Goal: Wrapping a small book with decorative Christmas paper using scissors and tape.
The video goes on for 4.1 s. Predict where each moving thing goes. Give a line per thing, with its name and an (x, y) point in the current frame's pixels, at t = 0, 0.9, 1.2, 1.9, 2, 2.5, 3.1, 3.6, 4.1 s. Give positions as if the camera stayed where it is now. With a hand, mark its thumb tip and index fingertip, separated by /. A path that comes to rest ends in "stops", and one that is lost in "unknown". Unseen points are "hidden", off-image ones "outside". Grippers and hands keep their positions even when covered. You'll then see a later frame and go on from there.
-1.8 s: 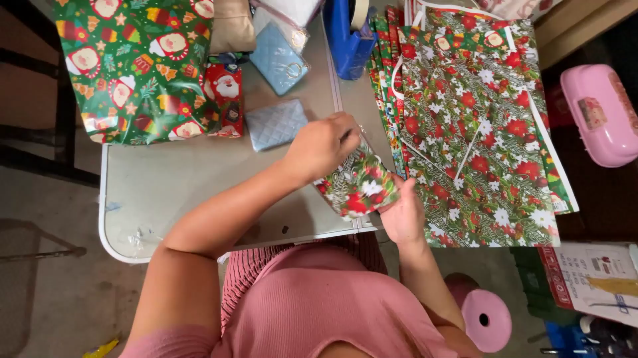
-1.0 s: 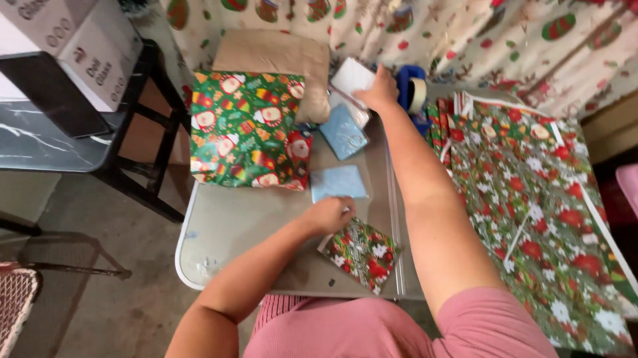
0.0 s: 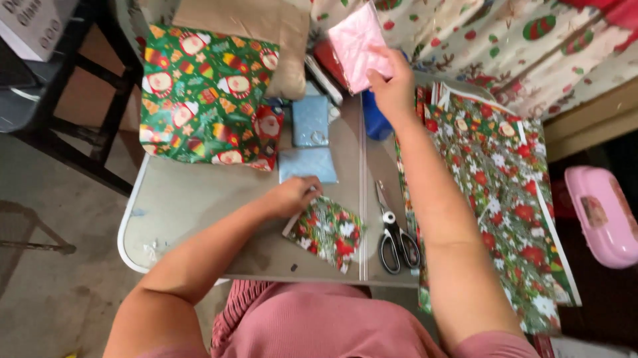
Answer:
small floral Christmas paper pouch: (327, 232) (330, 233) (325, 231) (324, 228) (324, 228) (324, 230) (321, 240) (318, 246) (316, 253)
pink quilted wallet: (360, 47) (417, 251) (402, 248) (407, 250) (397, 250) (405, 250) (408, 243) (399, 246) (398, 248)
left hand: (319, 195)/(319, 192) (322, 249)/(323, 206) (343, 278)/(360, 215) (344, 267)/(358, 222) (343, 268)/(359, 221) (344, 264)/(361, 215) (329, 279)/(354, 225) (335, 259)/(357, 230) (334, 256)/(351, 232)
right hand: (368, 72)/(370, 47) (421, 257)/(436, 243) (413, 254)/(425, 239) (415, 258)/(424, 244) (404, 256)/(414, 243) (417, 251)/(425, 238) (417, 249)/(427, 236) (409, 248)/(417, 234) (412, 250)/(418, 236)

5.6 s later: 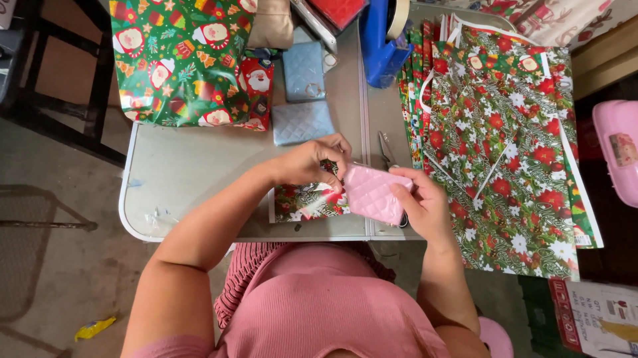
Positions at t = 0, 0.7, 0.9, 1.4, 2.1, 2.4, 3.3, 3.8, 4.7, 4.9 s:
small floral Christmas paper pouch: (309, 197) (310, 181) (303, 186) (314, 177) (334, 160) (364, 144) (331, 176) (331, 186) stops
pink quilted wallet: (377, 194) (368, 182) (358, 181) (353, 157) hidden hidden hidden hidden hidden hidden
left hand: (341, 196)/(340, 181) (335, 174)/(331, 149) (341, 159)/(335, 158) (333, 133)/(328, 136) (341, 122)/(337, 124) (323, 153)/(321, 143) (342, 159)/(340, 151) (346, 163)/(342, 152) (344, 161)/(337, 161) (340, 154)/(334, 155)
right hand: (392, 188)/(392, 174) (381, 168)/(383, 158) (364, 167)/(370, 152) (371, 157)/(380, 146) (361, 148)/(365, 145) (399, 137)/(408, 140) (357, 161)/(358, 162) (351, 161)/(354, 160) (350, 161)/(357, 166) (354, 158)/(359, 162)

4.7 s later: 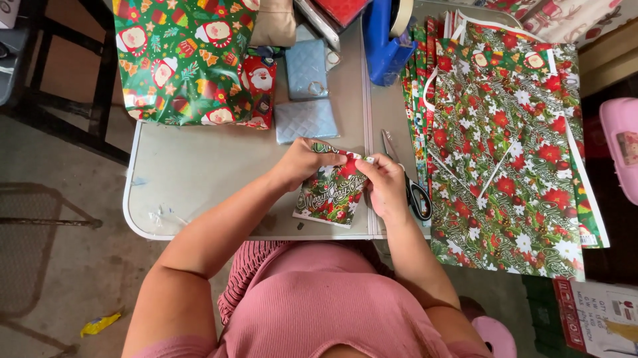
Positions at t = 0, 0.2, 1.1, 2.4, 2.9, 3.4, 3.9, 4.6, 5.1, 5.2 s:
small floral Christmas paper pouch: (332, 188) (334, 187) (350, 160) (353, 158) (348, 171) (350, 165) (333, 165) stops
left hand: (348, 161)/(341, 161) (344, 154)/(338, 155) (353, 191)/(349, 139) (340, 160)/(347, 155) (328, 179)/(335, 178) (342, 171)/(343, 163) (325, 197)/(319, 199) (328, 197)/(328, 194) stops
right hand: (354, 161)/(361, 166) (357, 157)/(363, 162) (374, 160)/(382, 170) (367, 160)/(367, 158) (359, 191)/(364, 190) (368, 168)/(369, 165) (348, 192)/(348, 198) (357, 194)/(351, 193) stops

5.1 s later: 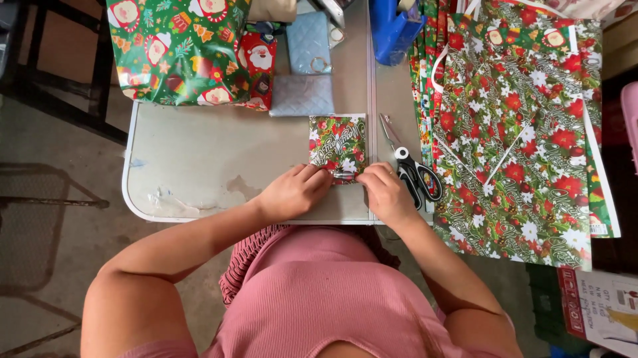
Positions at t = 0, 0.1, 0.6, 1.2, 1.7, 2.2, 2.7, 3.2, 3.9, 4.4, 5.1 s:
small floral Christmas paper pouch: (337, 147) (335, 147) (341, 140) (353, 155) (342, 170) (347, 161) (329, 154) (332, 149) stops
left hand: (324, 182)/(326, 181) (326, 182)/(327, 182) (327, 168)/(327, 167) (335, 154)/(330, 148) (345, 161)/(340, 151) (347, 154)/(343, 150) (319, 189)/(318, 188) (312, 186)/(316, 185) (308, 182)/(306, 183) (311, 182)/(311, 179) (311, 176)/(306, 176)
right hand: (364, 177)/(358, 179) (362, 178)/(358, 179) (355, 169)/(356, 165) (382, 153)/(378, 149) (353, 157)/(356, 153) (355, 150)/(359, 152) (346, 188)/(348, 189) (349, 185)/(349, 185) (348, 184)/(351, 183) (358, 177)/(359, 179) (352, 178)/(356, 182)

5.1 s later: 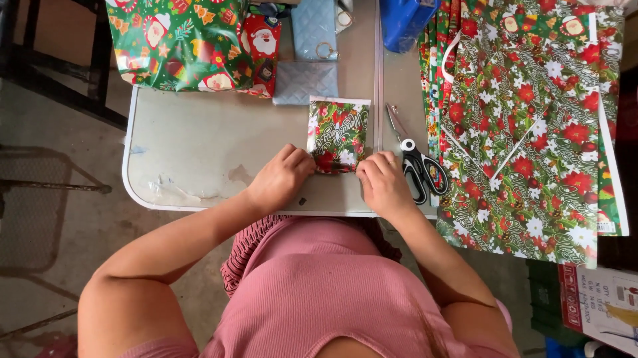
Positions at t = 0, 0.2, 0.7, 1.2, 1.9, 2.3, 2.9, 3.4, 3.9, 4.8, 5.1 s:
left hand: (315, 167)/(310, 167) (317, 168)/(308, 167) (319, 168)/(309, 168) (322, 171)/(322, 166) (328, 173)/(321, 168) (326, 174)/(314, 170) (320, 173)/(305, 156) (314, 166)/(305, 162) (310, 171)/(307, 169) (339, 168)/(331, 166) (340, 170)/(333, 165)
right hand: (357, 170)/(361, 175) (355, 170)/(362, 173) (350, 168)/(361, 171) (353, 169)/(363, 170) (344, 174)/(351, 171) (346, 171)/(354, 170) (343, 169)/(355, 168) (344, 171)/(356, 170) (344, 172)/(356, 169) (346, 169)/(356, 167) (353, 175)/(358, 166)

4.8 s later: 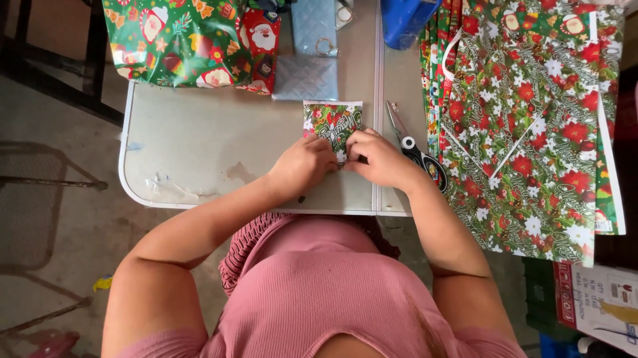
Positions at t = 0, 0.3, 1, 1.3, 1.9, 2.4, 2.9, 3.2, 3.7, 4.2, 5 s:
strip of clear tape: hidden hidden hidden hidden hidden hidden (414, 50) (403, 48) (430, 60) (401, 138) (332, 165)
left hand: (339, 165)/(331, 163) (339, 167)/(333, 163) (334, 167)/(335, 166) (334, 166)/(336, 168) (331, 164)/(337, 169) (314, 166)/(348, 165) (324, 163)/(338, 169) (325, 163)/(337, 169) (328, 162)/(338, 167) (328, 164)/(334, 166) (320, 171)/(325, 173)
right hand: (346, 167)/(356, 164) (353, 172)/(358, 163) (358, 165)/(368, 166) (360, 166)/(367, 163) (382, 115)/(384, 119) outside (414, 54)/(412, 67) (403, 51)/(400, 65) (432, 59)/(430, 67) (417, 132)/(422, 145) (357, 166)/(367, 171)

